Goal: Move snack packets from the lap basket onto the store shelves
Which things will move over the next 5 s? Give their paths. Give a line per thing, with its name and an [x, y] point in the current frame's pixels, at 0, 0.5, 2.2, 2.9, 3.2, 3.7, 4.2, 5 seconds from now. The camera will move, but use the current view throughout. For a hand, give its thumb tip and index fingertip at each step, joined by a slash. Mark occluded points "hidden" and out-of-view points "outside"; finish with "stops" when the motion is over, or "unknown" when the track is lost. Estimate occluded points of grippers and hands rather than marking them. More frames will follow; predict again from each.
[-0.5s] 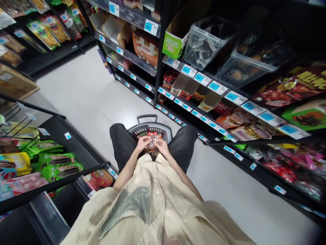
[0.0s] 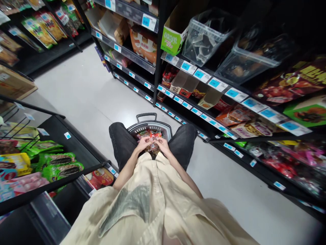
left hand: [154, 142]/[152, 142] [154, 142]/[153, 142] [155, 144]/[155, 141] [155, 144]/[156, 141] [156, 144]/[157, 141] [155, 144]/[156, 139] [157, 149]/[157, 141] [154, 141]/[156, 138]
right hand: [154, 140]/[156, 142] [154, 139]/[155, 141] [156, 139]/[156, 140] [155, 139]/[157, 138] [156, 139]/[159, 138] [157, 139]/[160, 138] [158, 138]/[161, 138] [158, 135]/[158, 135]

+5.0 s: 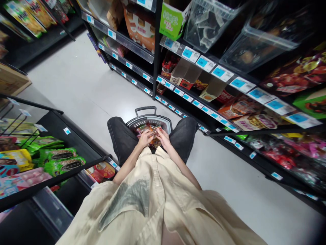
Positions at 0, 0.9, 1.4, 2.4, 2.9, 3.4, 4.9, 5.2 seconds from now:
left hand: [154, 136]/[155, 133] [154, 138]/[156, 140] [154, 138]/[157, 139] [155, 139]/[157, 141] [156, 140]/[157, 142] [156, 139]/[157, 141] [155, 135]/[152, 137] [155, 136]/[151, 138]

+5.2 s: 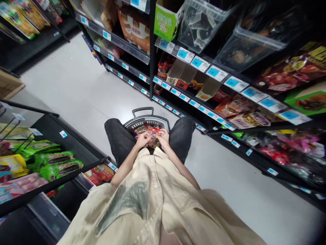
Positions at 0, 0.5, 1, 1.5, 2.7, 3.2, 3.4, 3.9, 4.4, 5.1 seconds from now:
small red and pink snack packet: [154, 135] [153, 135] [153, 135] [154, 134] [154, 135] [152, 130] [154, 125] [165, 94] [166, 72] [165, 67]
left hand: [153, 136]/[149, 139] [153, 136]/[148, 139] [152, 136]/[148, 139] [152, 137]/[149, 140] [153, 138]/[149, 139] [149, 136]/[146, 137] [139, 130]/[141, 131] [119, 123]/[112, 119] [114, 118]/[113, 119] [114, 117]/[114, 119]
right hand: [154, 135]/[160, 131] [154, 134]/[159, 132] [154, 134]/[158, 132] [154, 134]/[158, 133] [154, 134]/[159, 134] [151, 133]/[151, 128] [152, 127]/[151, 125] [163, 96]/[161, 94] [165, 73]/[166, 71] [164, 69]/[165, 65]

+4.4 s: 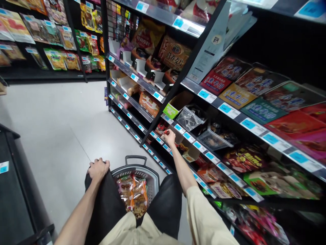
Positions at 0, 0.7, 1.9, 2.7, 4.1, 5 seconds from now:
small red and pink snack packet: hidden hidden hidden hidden [132, 187] [121, 202]
left hand: [106, 161]/[103, 162] [106, 160]/[104, 161] [106, 160]/[104, 162] [107, 161]/[103, 161] [106, 160]/[103, 162] [121, 201]/[128, 194]
right hand: [165, 134]/[165, 133] [163, 130]/[163, 127] [163, 132]/[164, 127] [173, 184]/[172, 185] [131, 187]/[131, 187] [127, 199]/[129, 195]

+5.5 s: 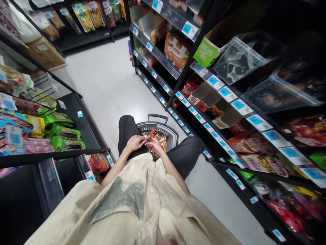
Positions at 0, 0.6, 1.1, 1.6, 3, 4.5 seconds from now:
left hand: [146, 141]/[146, 142] [153, 139]/[153, 140] [152, 139]/[153, 140] [153, 140]/[153, 140] [153, 138]/[152, 136] [154, 138]/[152, 137]
right hand: [147, 143]/[147, 140] [154, 137]/[156, 139] [155, 137]/[154, 138] [155, 137]/[155, 140] [154, 136]/[154, 138] [154, 137]/[156, 136]

